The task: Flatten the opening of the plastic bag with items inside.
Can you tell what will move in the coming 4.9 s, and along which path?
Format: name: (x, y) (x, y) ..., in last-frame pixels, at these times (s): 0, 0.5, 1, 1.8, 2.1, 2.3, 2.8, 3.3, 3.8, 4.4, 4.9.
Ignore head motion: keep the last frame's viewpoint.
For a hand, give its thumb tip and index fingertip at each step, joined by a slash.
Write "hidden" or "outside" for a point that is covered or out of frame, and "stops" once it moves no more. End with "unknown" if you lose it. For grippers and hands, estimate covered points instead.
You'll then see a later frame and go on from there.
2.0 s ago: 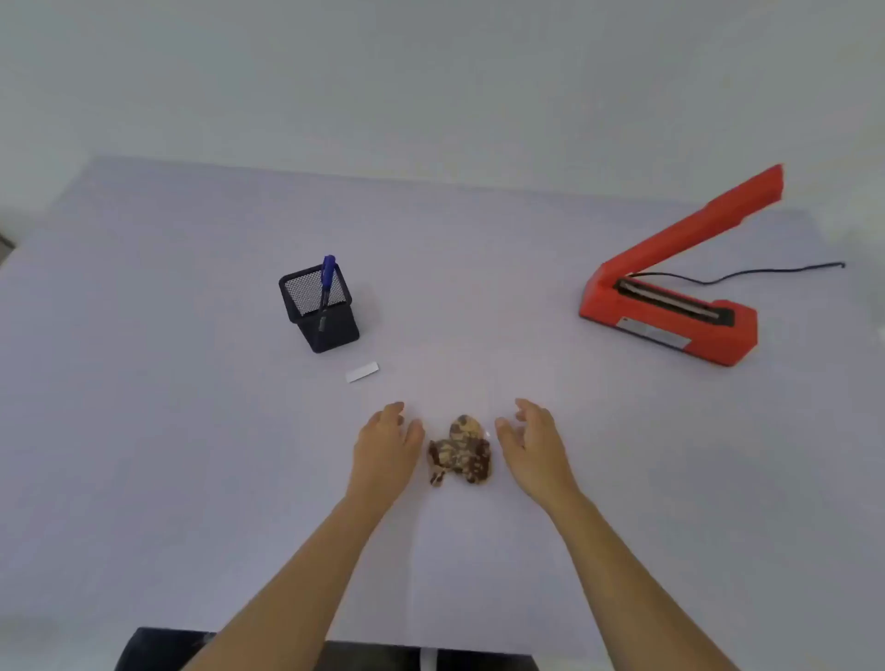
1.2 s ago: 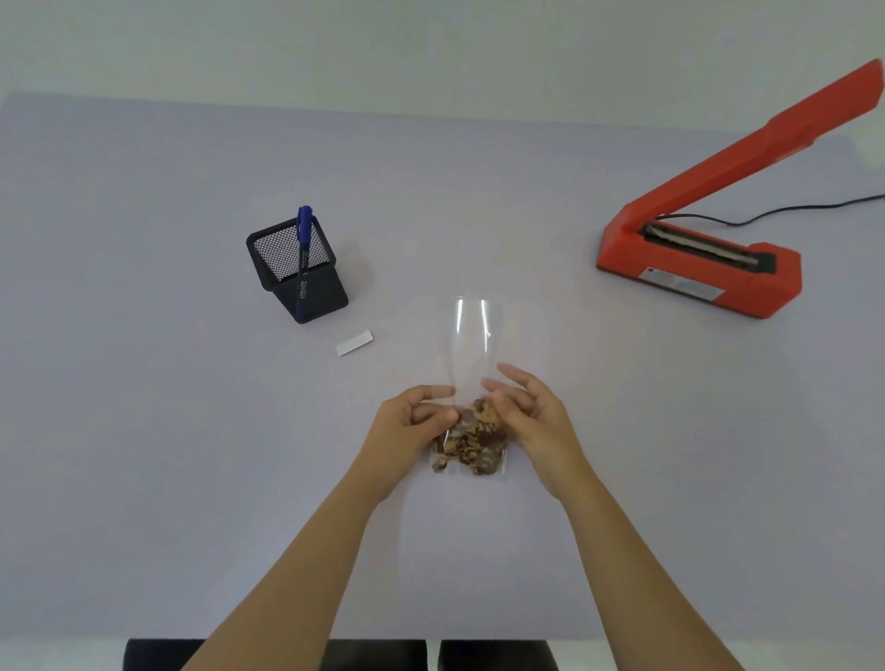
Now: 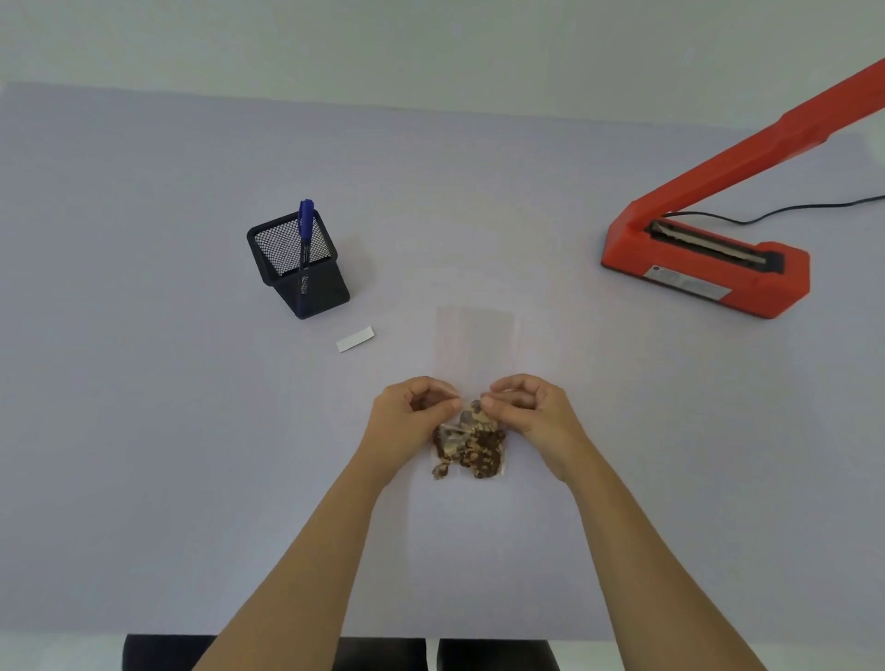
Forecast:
left hand: (459, 404)/(458, 399) (453, 416)/(437, 364) (454, 410)/(460, 410) (464, 390)/(455, 395) (459, 397)/(457, 396) (456, 403)/(459, 390) (467, 400)/(461, 332) (460, 401)/(454, 391) (457, 399)/(456, 401) (454, 403)/(466, 398) (465, 402)/(470, 359)
right hand: (481, 404)/(490, 391) (492, 402)/(509, 370) (486, 399)/(477, 394) (477, 397)/(483, 387) (481, 397)/(480, 388) (482, 395)/(478, 386) (490, 381)/(487, 354) (493, 385)/(488, 380) (495, 403)/(491, 383) (482, 396)/(480, 381) (494, 390)/(482, 381)

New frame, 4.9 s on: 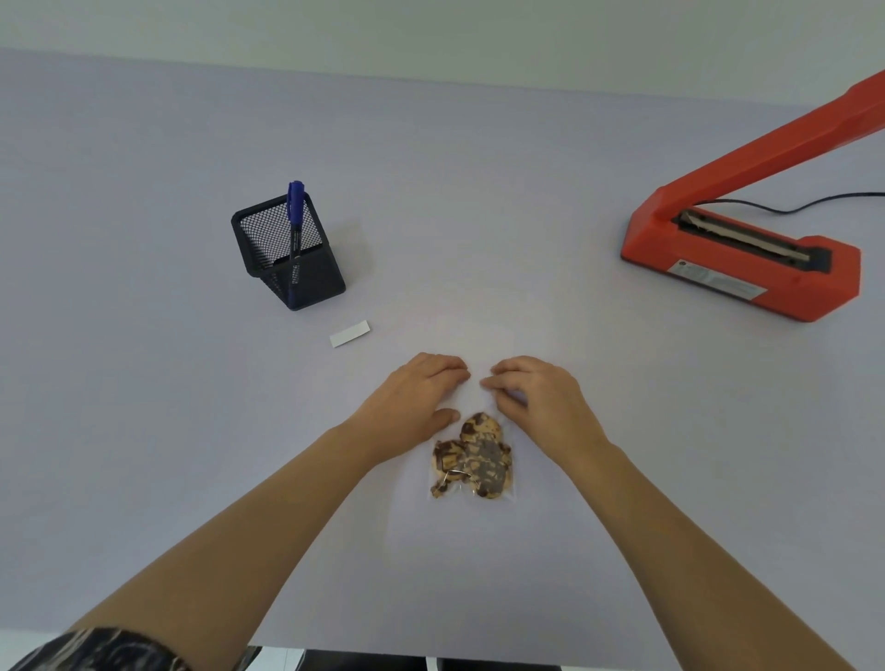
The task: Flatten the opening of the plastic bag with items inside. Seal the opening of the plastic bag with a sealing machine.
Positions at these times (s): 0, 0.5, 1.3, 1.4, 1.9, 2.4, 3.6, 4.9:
clear plastic bag of brown dried pieces: (473, 430) (476, 427) (477, 427) (476, 428) (476, 426) (475, 429) (504, 344) (488, 429)
red heat sealing machine: (741, 250) (741, 250) (741, 250) (741, 250) (741, 250) (741, 250) (752, 282) (734, 319)
left hand: (464, 405)/(472, 358) (469, 409)/(472, 328) (469, 410)/(474, 324) (467, 411)/(472, 323) (466, 408)/(469, 313) (466, 410)/(468, 342) (662, 282)/(664, 234) (470, 377)/(466, 388)
right hand: (497, 392)/(484, 382) (500, 393)/(489, 382) (506, 388)/(493, 361) (507, 391)/(494, 354) (497, 385)/(499, 316) (501, 388)/(493, 350) (783, 366)/(852, 333) (517, 362)/(519, 361)

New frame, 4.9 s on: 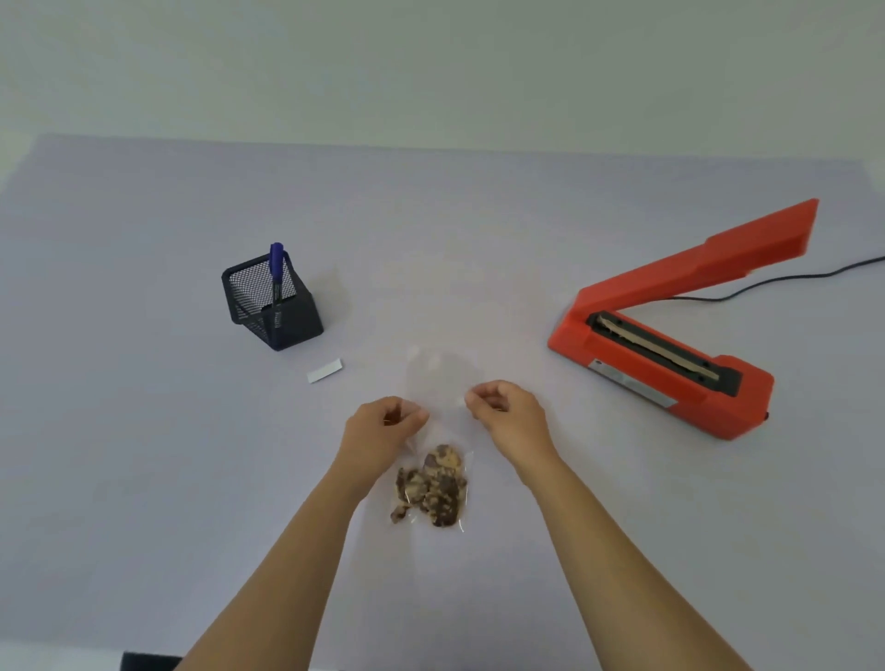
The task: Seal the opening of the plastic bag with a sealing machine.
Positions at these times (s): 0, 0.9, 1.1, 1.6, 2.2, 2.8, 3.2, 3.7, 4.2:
clear plastic bag of brown dried pieces: (436, 457) (644, 445) (645, 437) (643, 438) (632, 438) (630, 435) (634, 430) stops
red heat sealing machine: (658, 360) (658, 360) (658, 360) (687, 355) (644, 354) (630, 353) stops
left hand: (424, 410)/(422, 419) (609, 399)/(616, 415) (616, 390)/(620, 405) (616, 386)/(622, 401) (608, 384)/(611, 402) (605, 385)/(609, 400) (608, 382)/(611, 398) stops
right hand: (467, 395)/(470, 395) (690, 396)/(692, 401) (786, 358)/(784, 353) (791, 240)/(762, 212) (774, 333)/(759, 309) (754, 360)/(739, 330) stops

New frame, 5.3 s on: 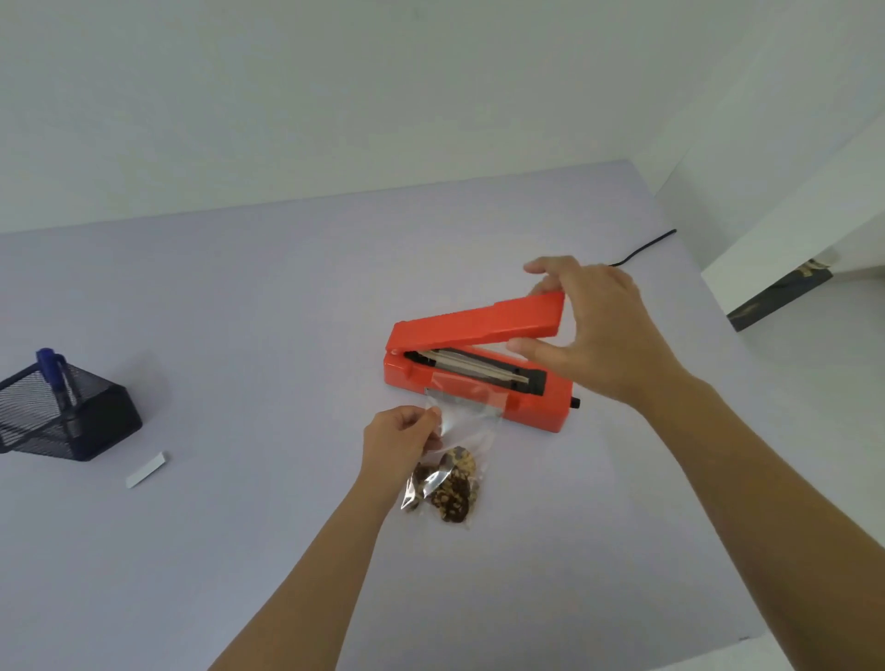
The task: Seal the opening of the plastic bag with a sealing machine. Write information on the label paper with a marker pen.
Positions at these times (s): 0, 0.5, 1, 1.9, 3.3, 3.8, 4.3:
clear plastic bag of brown dried pieces: (454, 459) (457, 458) (475, 420) (507, 405) (385, 531) (286, 515) (286, 515)
left hand: (435, 411)/(441, 430) (436, 392)/(441, 406) (437, 378)/(445, 391) (475, 363)/(478, 372) (344, 457)/(339, 473) (157, 472)/(157, 476) outside/(25, 427)
right hand: (503, 339)/(522, 263) (525, 396)/(550, 311) (516, 411)/(548, 341) (517, 411)/(547, 341) (405, 550)/(418, 528) (290, 480)/(287, 475) (29, 363)/(46, 337)

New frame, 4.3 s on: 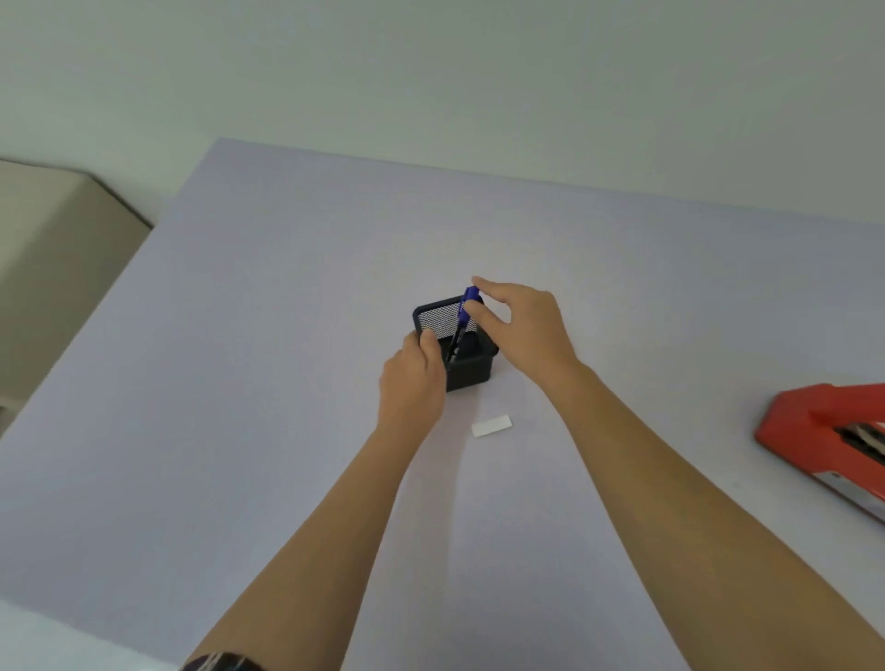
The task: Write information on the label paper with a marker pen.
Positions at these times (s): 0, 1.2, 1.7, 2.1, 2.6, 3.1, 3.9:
blue and black marker pen: (462, 324) (647, 331) (572, 384) (552, 370) (601, 346) (590, 411) (589, 446)
small blue marker cap: hidden (575, 394) (524, 450) (508, 430) (429, 441) (412, 444) (410, 443)
left hand: (424, 329)/(434, 353) (579, 391)/(582, 413) (521, 442)/(540, 479) (504, 426)/(521, 462) (423, 453)/(430, 444) (408, 447)/(408, 436) (476, 449)/(479, 430)
right hand: (470, 300)/(474, 278) (630, 301)/(614, 355) (558, 363)/(547, 403) (538, 354)/(528, 385) (585, 320)/(568, 362) (540, 387)/(547, 420) (540, 415)/(542, 441)

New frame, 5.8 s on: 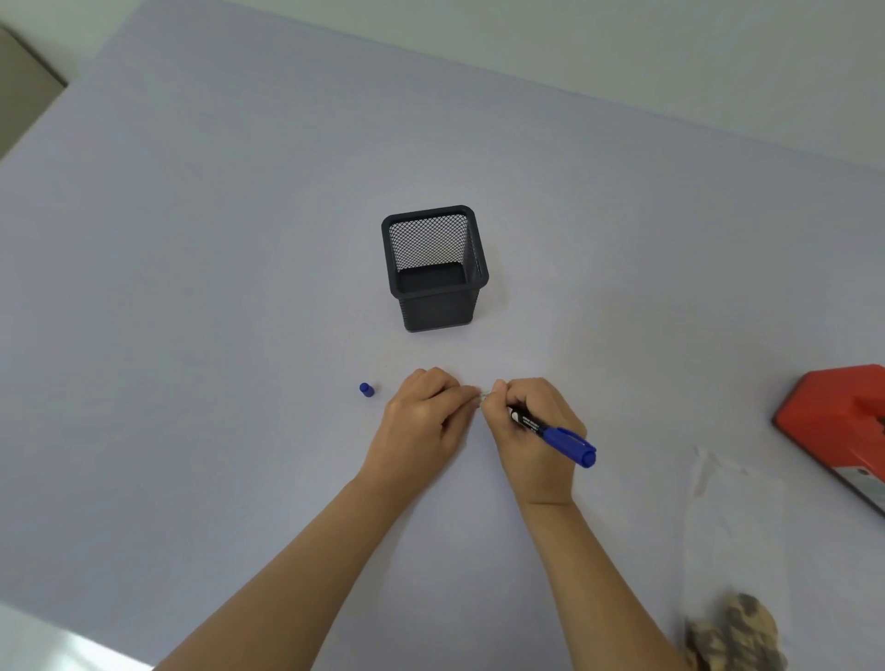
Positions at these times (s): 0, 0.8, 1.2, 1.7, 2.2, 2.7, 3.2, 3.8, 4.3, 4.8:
blue and black marker pen: (545, 432) (551, 423) (556, 419) (554, 414) (554, 418) (556, 420) stops

